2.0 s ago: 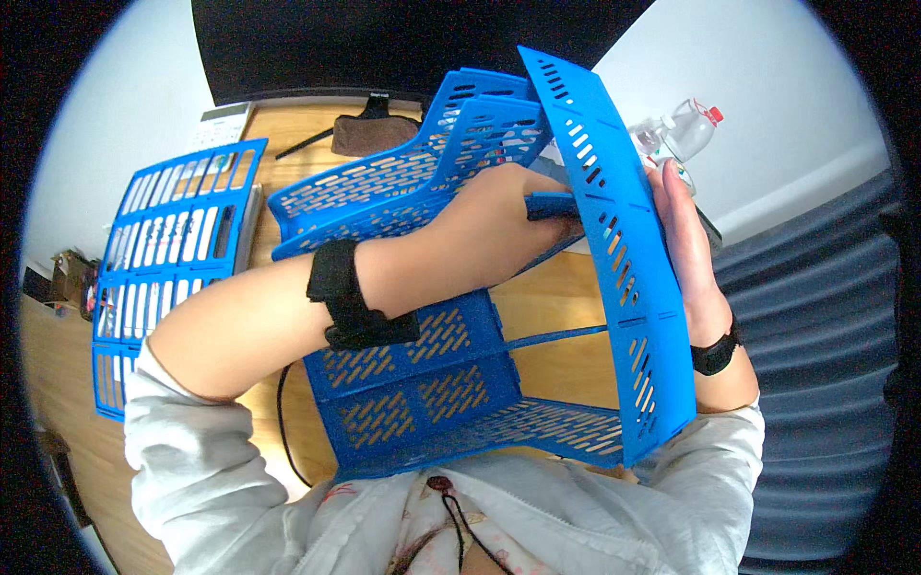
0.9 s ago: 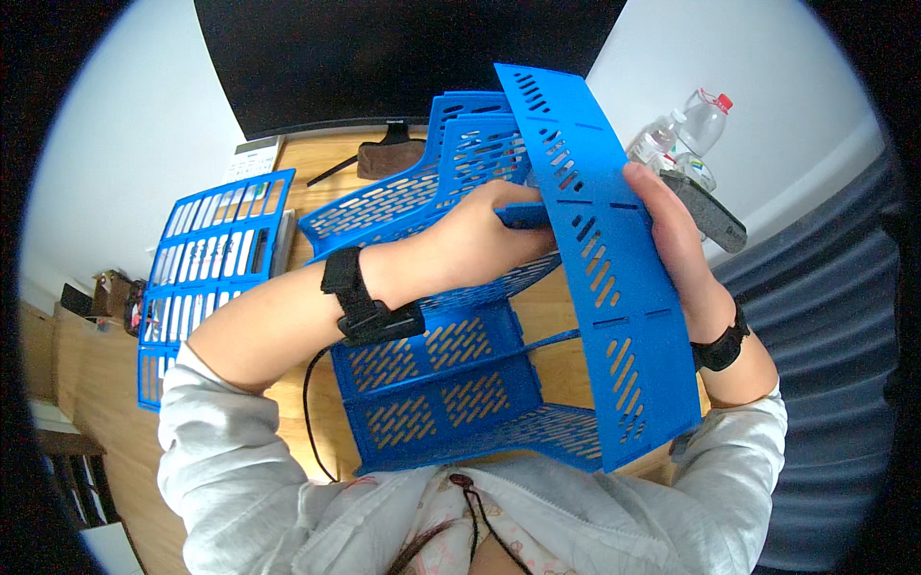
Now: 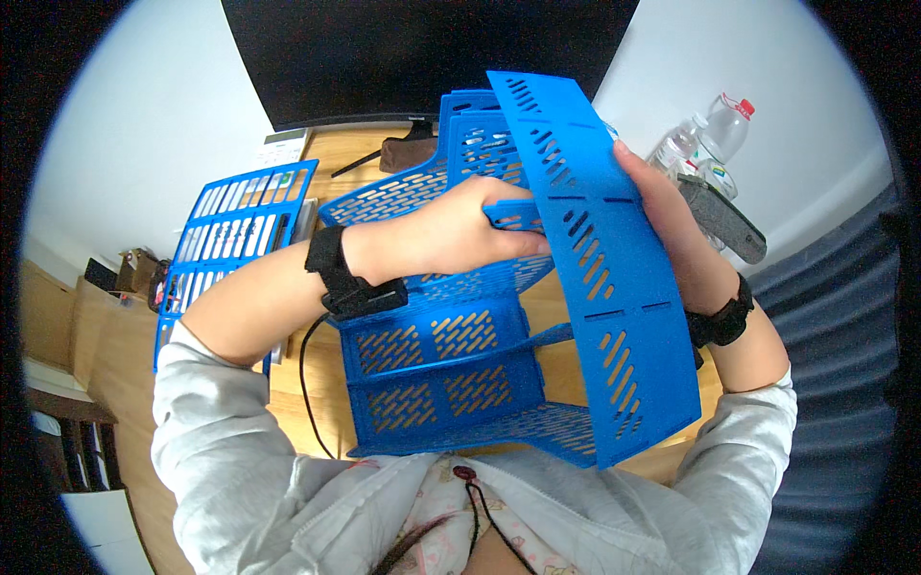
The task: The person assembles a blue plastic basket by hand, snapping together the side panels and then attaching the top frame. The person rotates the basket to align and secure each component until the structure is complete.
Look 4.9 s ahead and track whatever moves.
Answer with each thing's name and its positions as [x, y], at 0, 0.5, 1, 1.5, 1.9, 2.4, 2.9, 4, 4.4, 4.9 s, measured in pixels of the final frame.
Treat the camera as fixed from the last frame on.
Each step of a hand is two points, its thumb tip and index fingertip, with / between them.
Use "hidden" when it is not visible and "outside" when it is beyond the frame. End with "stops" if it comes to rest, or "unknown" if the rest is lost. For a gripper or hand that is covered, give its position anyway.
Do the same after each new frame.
blue plastic basket with dividers: [511, 295] [502, 294] [498, 284] [481, 291] [479, 301] [481, 317] [522, 310] [584, 311] [581, 315] [582, 318]
left hand: [548, 250]/[561, 232] [557, 247]/[580, 209] [536, 269]/[552, 234] [407, 304]/[407, 269] [485, 163]/[483, 152] [410, 120]/[420, 128] [411, 136]/[425, 109] [484, 264]/[471, 174] [462, 273]/[447, 187] [453, 274]/[454, 237]
right hand: [622, 147]/[575, 168] [595, 148]/[558, 169] [606, 150]/[557, 171] [696, 280]/[648, 252] [630, 383]/[636, 332] [596, 381]/[587, 375] [663, 348]/[657, 350] [706, 287]/[695, 304] [719, 346]/[703, 349] [675, 389]/[675, 398]

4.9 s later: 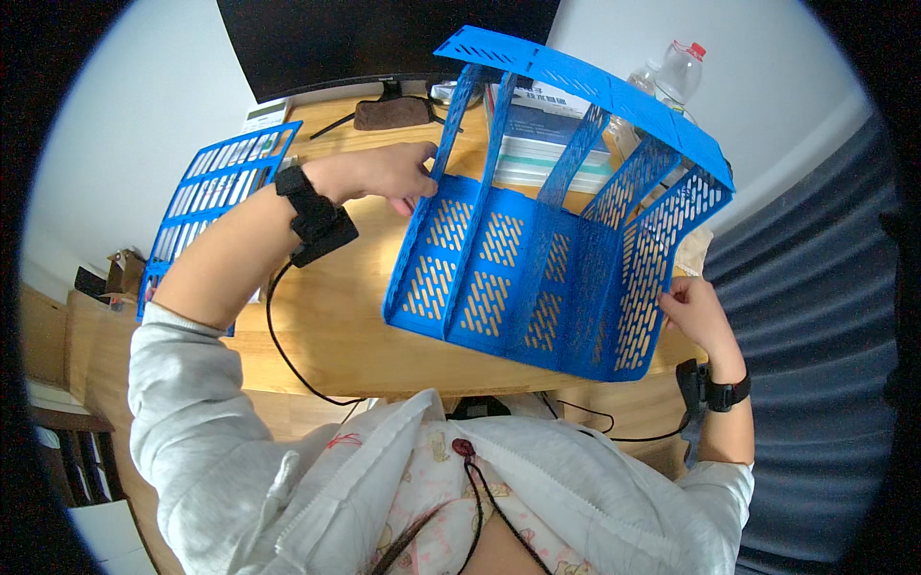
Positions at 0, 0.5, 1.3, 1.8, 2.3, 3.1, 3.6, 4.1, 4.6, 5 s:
blue plastic basket with dividers: [558, 223] [566, 217] [548, 189] [553, 199] [549, 199] [545, 196] [545, 199] stops
left hand: [435, 190]/[434, 166] [455, 230]/[445, 193] [482, 173]/[445, 104] [565, 227]/[534, 125] [570, 155]/[539, 89] [583, 164]/[541, 79] [585, 169]/[550, 85] [584, 175]/[556, 89] stops
right hand: [660, 296]/[662, 307] [674, 272]/[674, 278] [609, 128]/[581, 32] [576, 125]/[536, 44] [582, 119]/[537, 43] [583, 104]/[543, 40] stops

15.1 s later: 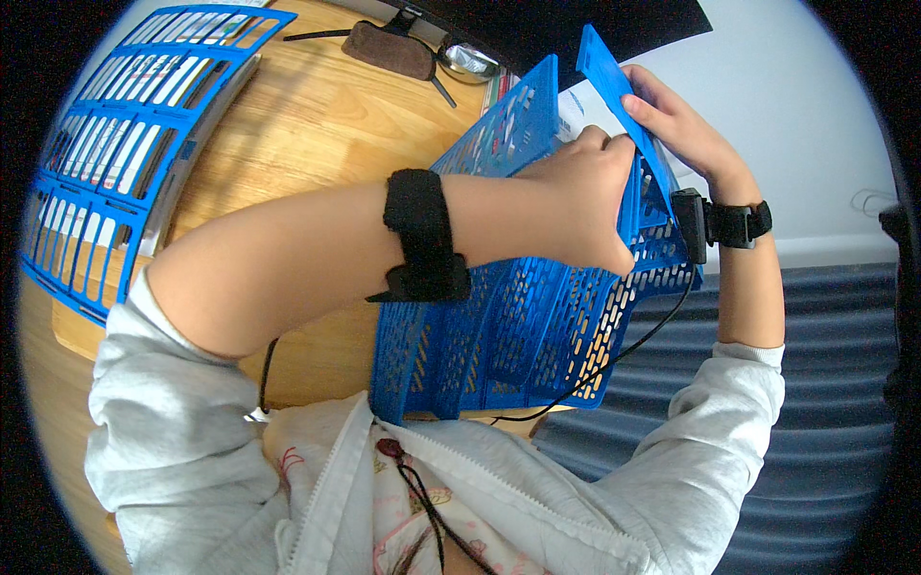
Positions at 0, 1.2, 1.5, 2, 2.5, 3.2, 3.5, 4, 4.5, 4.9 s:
blue plastic basket with dividers: [538, 253] [558, 254] [556, 258] [553, 260] [551, 261] [552, 263] [543, 261] stops
left hand: [615, 249]/[618, 162] [612, 236]/[610, 128] [606, 235]/[600, 116] [603, 233]/[598, 120] [603, 238]/[596, 126] [603, 242]/[602, 131] [611, 248]/[606, 144] unknown
right hand: [623, 101]/[606, 84] [602, 130]/[615, 61] [593, 126]/[614, 65] [584, 118]/[605, 62] [584, 121]/[605, 62] [594, 120]/[603, 64] [606, 123]/[605, 67] [604, 129]/[614, 72] [606, 128]/[603, 74] [602, 130]/[605, 76]

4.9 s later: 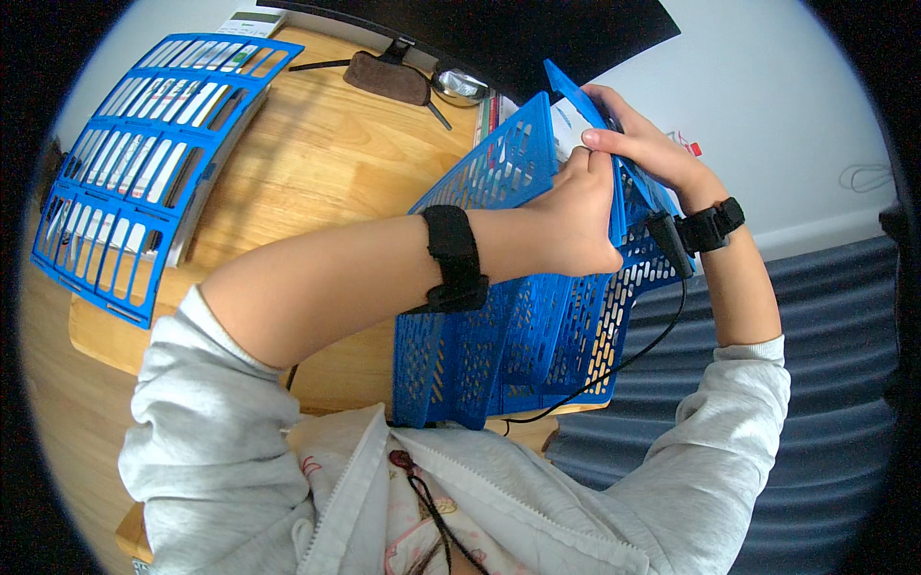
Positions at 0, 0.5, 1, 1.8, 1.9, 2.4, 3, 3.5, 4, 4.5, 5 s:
blue plastic basket with dividers: [538, 264] [537, 263] [536, 265] [536, 265] [538, 264] [541, 265] [550, 268] [554, 271] [556, 283] [541, 270] [539, 268]
left hand: [608, 250]/[592, 145] [607, 251]/[592, 146] [609, 252]/[588, 146] [611, 248]/[594, 181] [614, 234]/[601, 179] [612, 247]/[609, 176] [618, 250]/[607, 190] [580, 279]/[584, 204] [508, 204]/[546, 91] [524, 203]/[535, 79] [527, 215]/[548, 98]
right hand: [584, 137]/[584, 89] [590, 137]/[579, 92] [588, 136]/[574, 91] [577, 154]/[577, 83] [577, 157]/[579, 86] [611, 135]/[580, 103] [610, 160]/[577, 108] [593, 193]/[574, 92] [576, 206]/[564, 73] [577, 196]/[552, 69] [585, 181]/[567, 70]

